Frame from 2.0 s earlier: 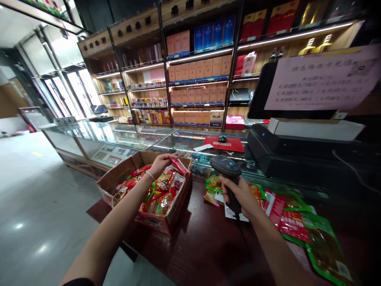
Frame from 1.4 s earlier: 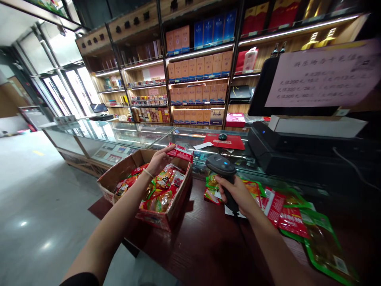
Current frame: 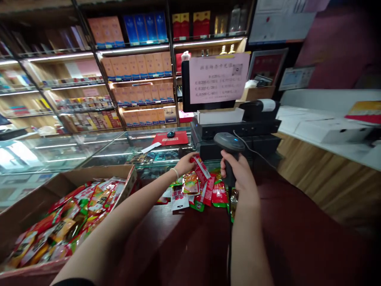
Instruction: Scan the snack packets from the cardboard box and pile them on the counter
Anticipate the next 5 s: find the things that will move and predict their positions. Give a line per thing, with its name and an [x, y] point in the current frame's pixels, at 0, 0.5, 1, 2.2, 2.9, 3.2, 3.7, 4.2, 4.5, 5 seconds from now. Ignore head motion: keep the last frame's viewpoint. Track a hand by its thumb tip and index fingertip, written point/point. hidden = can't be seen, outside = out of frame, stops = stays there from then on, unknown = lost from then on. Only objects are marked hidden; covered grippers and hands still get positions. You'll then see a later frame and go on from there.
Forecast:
black barcode scanner: [230, 152] [227, 151] [153, 172] [147, 179] [146, 185] [177, 162] [235, 149] [220, 148] [176, 163] [133, 195]
long red snack packet: [201, 168] [205, 183] stops
white packet with dark snack: hidden hidden [116, 193] [88, 168] [88, 168] [119, 167] [193, 180] [182, 188] stops
left hand: [195, 165]/[199, 154] [182, 164]/[184, 159] [111, 183]/[111, 180] [88, 165]/[91, 166] [90, 167]/[92, 165] [121, 162]/[124, 161] [192, 172]/[191, 173] [178, 165]/[177, 162] [126, 174]/[127, 171] [98, 216]/[100, 212]
right hand: [223, 152]/[225, 155] [219, 151]/[221, 154] [143, 178]/[150, 178] [137, 184]/[147, 190] [136, 191]/[144, 187] [169, 166]/[177, 167] [228, 149]/[231, 154] [212, 150]/[215, 153] [166, 167]/[174, 170] [121, 202]/[135, 199]

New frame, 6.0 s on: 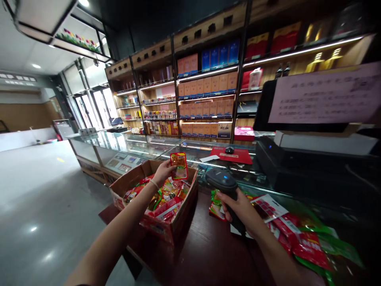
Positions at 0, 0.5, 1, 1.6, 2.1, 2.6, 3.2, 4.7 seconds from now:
black barcode scanner: [225, 190] [227, 188] [275, 181] [349, 185] [284, 181] [210, 195] [217, 192] [242, 185]
red-edged orange snack packet: [179, 166] [191, 168] [212, 176] [258, 209] [254, 211] stops
long red snack packet: [168, 207] [168, 207] [168, 207] [168, 207] [168, 207] [168, 207] [173, 189] [192, 161]
left hand: [179, 166]/[178, 162] [190, 169]/[189, 165] [211, 175]/[207, 172] [249, 201]/[252, 196] [211, 170]/[211, 167] [175, 185]/[174, 184] [176, 183]/[172, 183] [186, 159]/[184, 156]
right hand: [217, 191]/[221, 191] [219, 190]/[224, 193] [266, 181]/[268, 186] [339, 184]/[331, 188] [271, 181]/[274, 187] [202, 196]/[207, 201] [209, 193]/[214, 199] [233, 187]/[237, 188]

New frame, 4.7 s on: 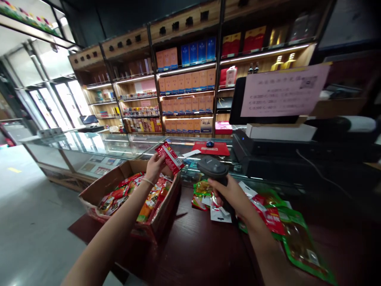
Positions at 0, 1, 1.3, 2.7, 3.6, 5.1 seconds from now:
black barcode scanner: [217, 176] [299, 169] [262, 168] [203, 180] [200, 183] [219, 177]
long red snack packet: [170, 158] [240, 189] [234, 190] stops
red-edged orange snack packet: hidden hidden hidden [160, 169] [147, 163] [166, 157]
left hand: [165, 156]/[164, 154] [223, 184]/[222, 185] [201, 165]/[200, 163] [159, 170]/[157, 168] [146, 156]/[151, 166] [166, 161]/[165, 158]
right hand: [209, 179]/[213, 180] [290, 166]/[286, 170] [252, 168]/[252, 174] [194, 181]/[202, 189] [191, 186]/[200, 196] [211, 180]/[216, 181]

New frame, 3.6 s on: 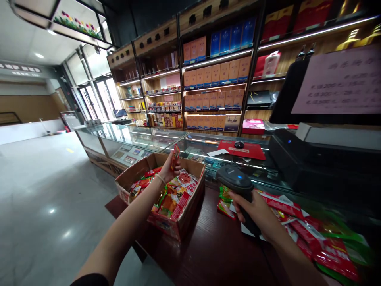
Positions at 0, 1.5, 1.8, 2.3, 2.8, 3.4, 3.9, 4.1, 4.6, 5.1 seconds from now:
black barcode scanner: [238, 190] [268, 187] [354, 187] outside outside [237, 190] [232, 191] [235, 191] [234, 191] [233, 193]
red-edged orange snack packet: [175, 158] [196, 154] [249, 181] [333, 228] outside stops
long red snack packet: [180, 206] [180, 206] [180, 206] [180, 206] [180, 206] [180, 206] [180, 206] [187, 184] [180, 159] [183, 159]
left hand: [174, 151]/[178, 161] [195, 158]/[193, 155] [245, 178]/[240, 172] [319, 218]/[330, 218] [270, 182]/[274, 179] [183, 171]/[181, 170] [183, 203]/[183, 197] [187, 180]/[183, 176] [176, 155]/[173, 156] [177, 155]/[175, 155]
right hand: [228, 191]/[237, 204] [258, 189]/[263, 192] [339, 187]/[337, 191] outside outside [227, 192]/[233, 200] [222, 193]/[229, 200] [226, 193]/[233, 203] [226, 194]/[229, 194] [224, 196]/[230, 198]

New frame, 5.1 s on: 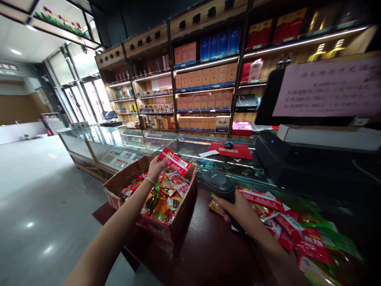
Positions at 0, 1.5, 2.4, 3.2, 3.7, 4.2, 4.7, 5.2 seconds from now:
black barcode scanner: [221, 192] [244, 185] [230, 187] [230, 187] [233, 187] [232, 187] [226, 193] [226, 194]
long red snack packet: [174, 161] [219, 213] stops
white packet with dark snack: [179, 184] [179, 184] [177, 175] [165, 173] [173, 173] [177, 177] stops
left hand: [169, 157]/[166, 157] [183, 168]/[182, 166] [172, 165]/[169, 165] [168, 151]/[175, 155] [174, 156]/[178, 152] [176, 168]/[178, 162] [181, 166]/[181, 158] [180, 168]/[182, 158]
right hand: [213, 195]/[219, 197] [233, 185]/[237, 191] [220, 190]/[226, 198] [220, 189]/[226, 199] [222, 189]/[228, 198] [221, 189]/[228, 200] [218, 200]/[220, 191] [218, 200]/[222, 194]

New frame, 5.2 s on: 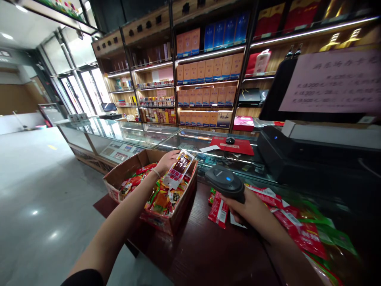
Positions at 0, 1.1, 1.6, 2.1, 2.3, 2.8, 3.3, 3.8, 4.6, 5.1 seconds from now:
black barcode scanner: [228, 190] [317, 181] [232, 186] [229, 185] [230, 185] [225, 191] [320, 182] [361, 184] [243, 181] [237, 181]
white packet with dark snack: [178, 169] [226, 224] stops
small yellow snack packet: hidden hidden hidden hidden [178, 160] [176, 157] [228, 165] [243, 183] hidden hidden
left hand: [181, 163]/[183, 152] [221, 158]/[219, 153] [175, 173]/[176, 170] [176, 177]/[177, 179] [173, 158]/[175, 160] [173, 156]/[174, 157] [226, 165]/[224, 165] [239, 180]/[240, 176] [183, 166]/[185, 164] [183, 177]/[185, 177]
right hand: [220, 196]/[223, 190] [297, 182]/[298, 190] [222, 190]/[227, 194] [219, 190]/[226, 196] [220, 191]/[225, 195] [218, 197]/[221, 194] [308, 181]/[309, 185] [344, 184]/[339, 187] [232, 184]/[238, 190] [227, 185]/[234, 193]

